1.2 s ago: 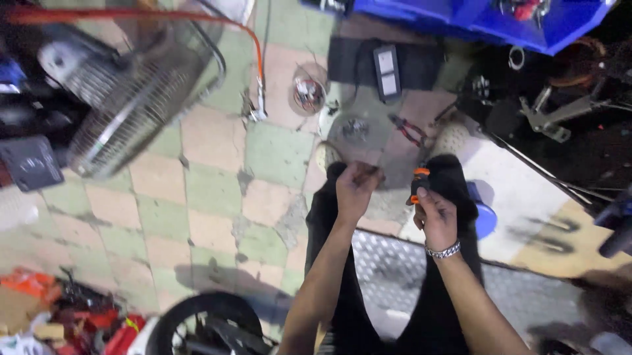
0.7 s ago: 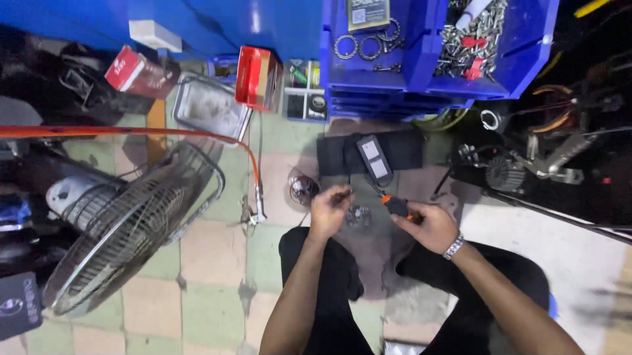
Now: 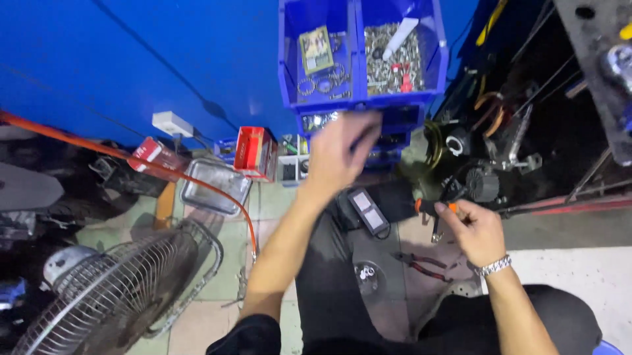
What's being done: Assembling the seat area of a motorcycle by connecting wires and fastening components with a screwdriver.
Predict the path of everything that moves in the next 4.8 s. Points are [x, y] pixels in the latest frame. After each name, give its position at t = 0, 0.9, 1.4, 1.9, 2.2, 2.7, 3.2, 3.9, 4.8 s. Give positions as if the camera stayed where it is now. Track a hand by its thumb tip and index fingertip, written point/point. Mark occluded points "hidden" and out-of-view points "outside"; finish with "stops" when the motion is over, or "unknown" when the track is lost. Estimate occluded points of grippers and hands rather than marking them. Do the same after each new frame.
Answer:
orange and black screwdriver: [431, 207] [438, 197] [513, 125] hidden hidden hidden hidden hidden hidden
left hand: [379, 130]/[384, 117] [412, 49]/[415, 46] [263, 15]/[269, 5] unknown
right hand: [440, 210]/[455, 227] [458, 200]/[455, 214] outside/[513, 165] unknown

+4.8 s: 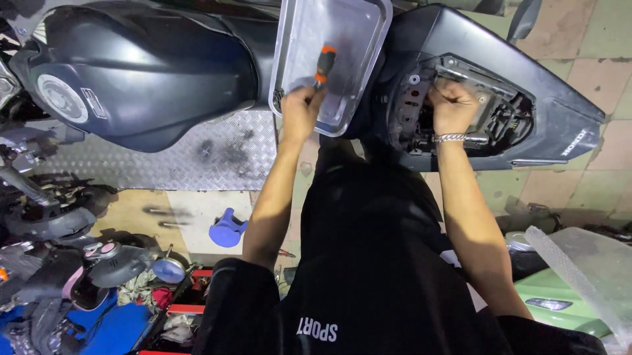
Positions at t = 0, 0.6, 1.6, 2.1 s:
orange and black screwdriver: [323, 69] [323, 43] [313, 38] [286, 57]
left hand: [326, 92]/[320, 104] [325, 61]/[318, 71] [320, 66]/[326, 52] [406, 80]/[405, 73]
right hand: [432, 86]/[436, 87] [441, 80]/[439, 80] [466, 70]/[434, 78] [464, 72]/[434, 81]

